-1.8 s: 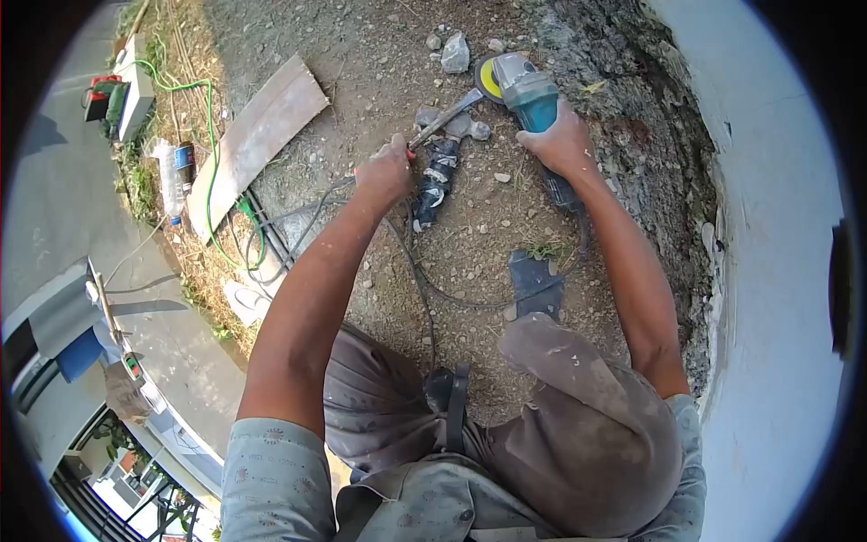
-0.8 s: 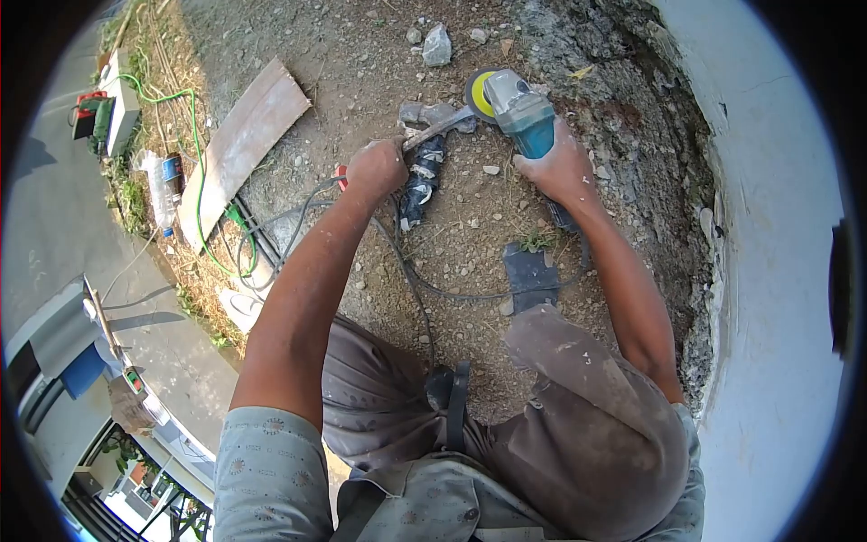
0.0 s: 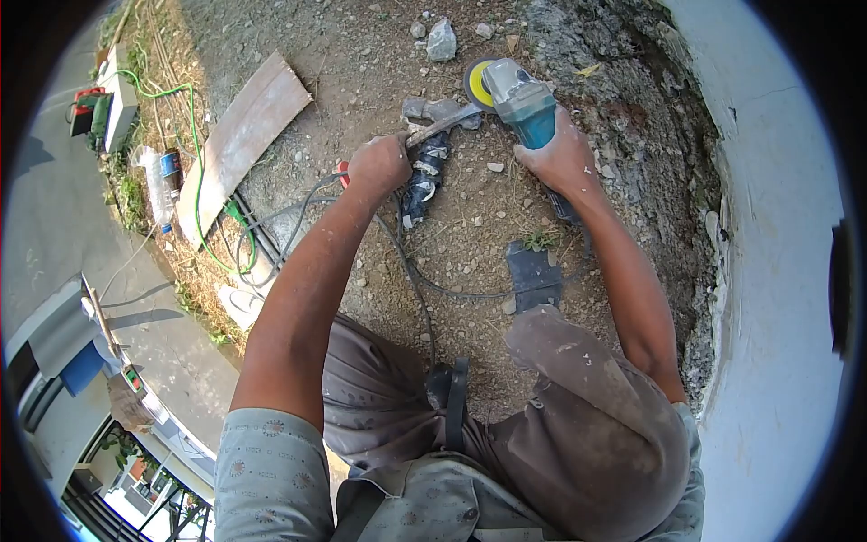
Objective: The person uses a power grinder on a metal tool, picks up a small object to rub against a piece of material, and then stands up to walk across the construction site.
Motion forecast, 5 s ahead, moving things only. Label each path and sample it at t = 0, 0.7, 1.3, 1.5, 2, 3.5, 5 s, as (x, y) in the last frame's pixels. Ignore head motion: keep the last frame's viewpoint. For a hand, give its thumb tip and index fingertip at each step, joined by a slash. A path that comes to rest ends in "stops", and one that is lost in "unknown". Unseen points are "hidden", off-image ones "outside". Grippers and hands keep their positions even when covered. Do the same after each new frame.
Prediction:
teal angle grinder with yellow disc: (528, 115) (529, 115) (531, 119) (529, 116) (540, 123) (532, 122) (538, 160)
right hand: (524, 147)/(555, 115) (523, 148)/(554, 117) (525, 153)/(557, 120) (522, 149)/(555, 116) (527, 156)/(563, 124) (525, 154)/(556, 124) (531, 196)/(563, 155)

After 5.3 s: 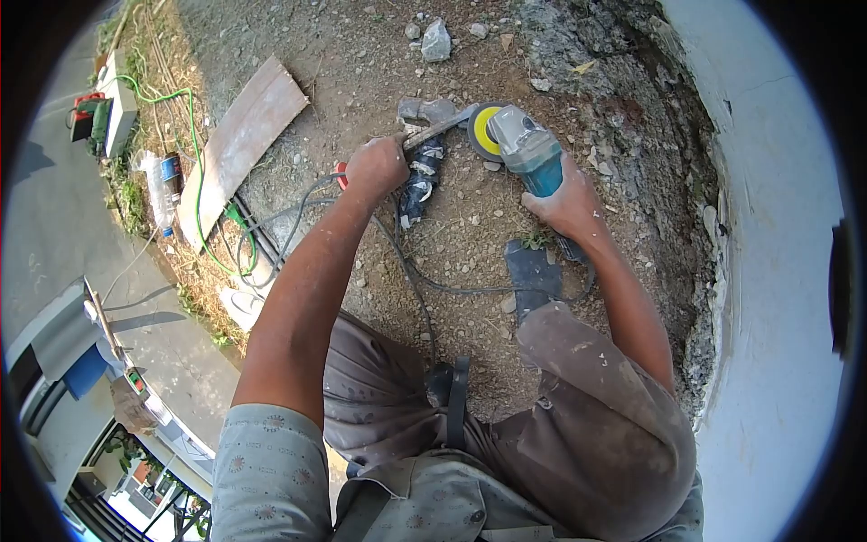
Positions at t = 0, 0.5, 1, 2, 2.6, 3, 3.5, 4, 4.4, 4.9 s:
teal angle grinder with yellow disc: (536, 163) (533, 162) (536, 163) (535, 160) (532, 142) (530, 129) (528, 123) (542, 130) (538, 139) (537, 129)
right hand: (531, 194)/(559, 157) (526, 198)/(557, 155) (531, 197)/(559, 160) (532, 191)/(559, 156) (525, 179)/(556, 140) (522, 165)/(555, 130) (521, 158)/(554, 126) (531, 162)/(568, 130) (524, 171)/(560, 141) (525, 161)/(562, 129)

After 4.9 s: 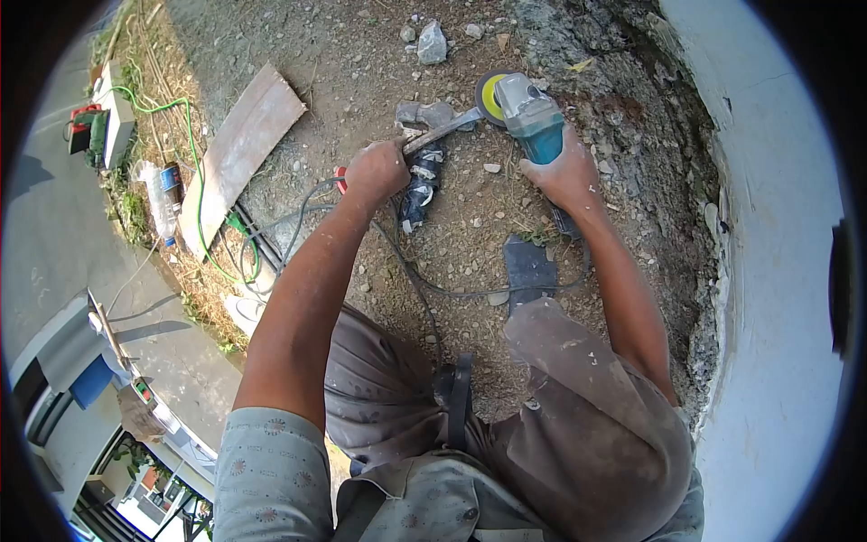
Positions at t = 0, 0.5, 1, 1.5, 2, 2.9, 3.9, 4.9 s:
right hand: (525, 162)/(561, 128) (526, 161)/(557, 126) (526, 161)/(558, 124) (521, 161)/(554, 122) (518, 157)/(551, 119) (519, 155)/(550, 116) (517, 154)/(547, 114) (516, 152)/(545, 111)

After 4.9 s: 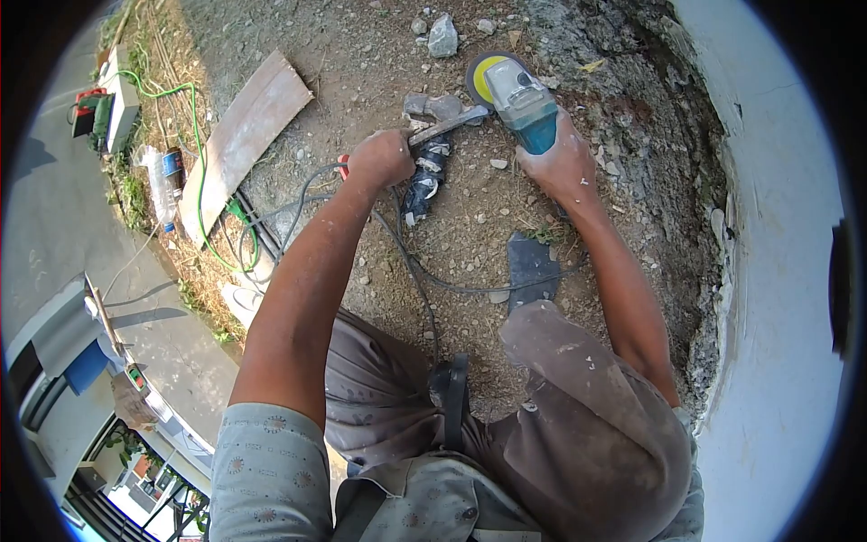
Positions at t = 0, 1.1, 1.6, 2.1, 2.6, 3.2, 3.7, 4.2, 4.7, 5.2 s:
teal angle grinder with yellow disc: (531, 118) (528, 113) (524, 113) (527, 113) (549, 141) (545, 157) (539, 157) (539, 163) stops
right hand: (524, 148)/(554, 108) (522, 146)/(552, 106) (520, 145)/(549, 104) (520, 146)/(552, 105) (538, 175)/(572, 137) (535, 195)/(567, 154) (532, 193)/(566, 151) (531, 196)/(563, 159) (534, 204)/(565, 167) (531, 202)/(560, 166)

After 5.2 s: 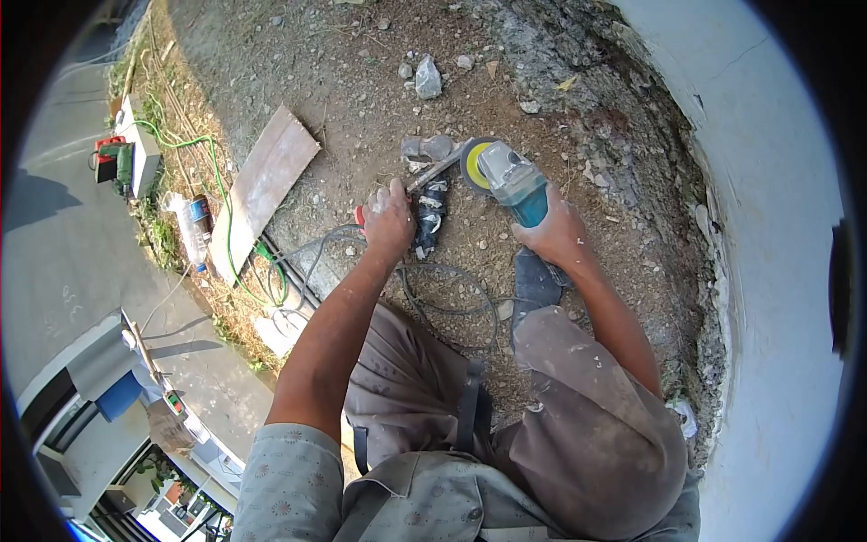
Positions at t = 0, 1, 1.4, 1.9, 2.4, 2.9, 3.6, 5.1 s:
right hand: (520, 225)/(546, 188) (510, 234)/(541, 196) (513, 233)/(541, 197) (510, 231)/(539, 196) (508, 235)/(535, 199) (510, 237)/(542, 199) (507, 237)/(537, 200) (513, 227)/(545, 191)

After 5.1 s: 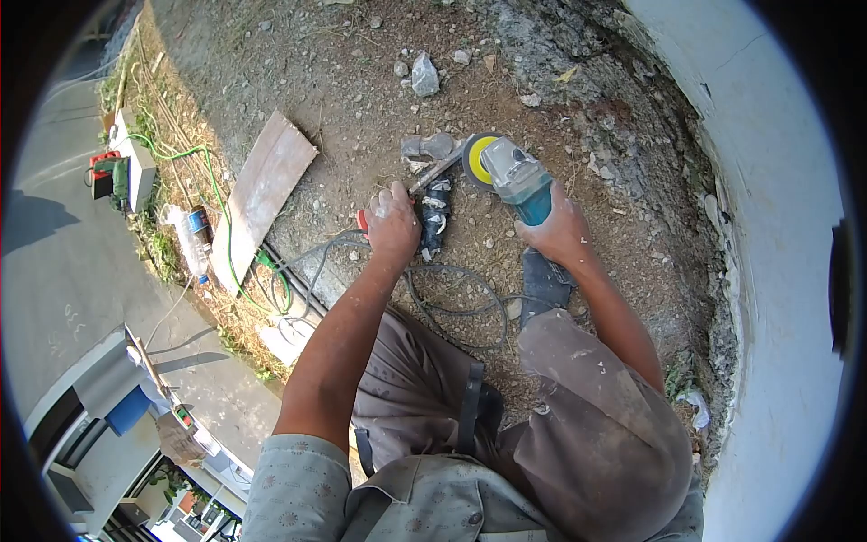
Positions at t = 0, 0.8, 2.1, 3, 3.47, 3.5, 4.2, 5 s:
teal angle grinder with yellow disc: (526, 190) (522, 186) (531, 174) (531, 168) (538, 164) (538, 164) (530, 160) (523, 160)
right hand: (520, 225)/(551, 186) (519, 219)/(548, 178) (528, 205)/(555, 171) (525, 196)/(551, 168) (533, 192)/(559, 162) (533, 192)/(559, 162) (528, 187)/(552, 150) (521, 185)/(548, 145)

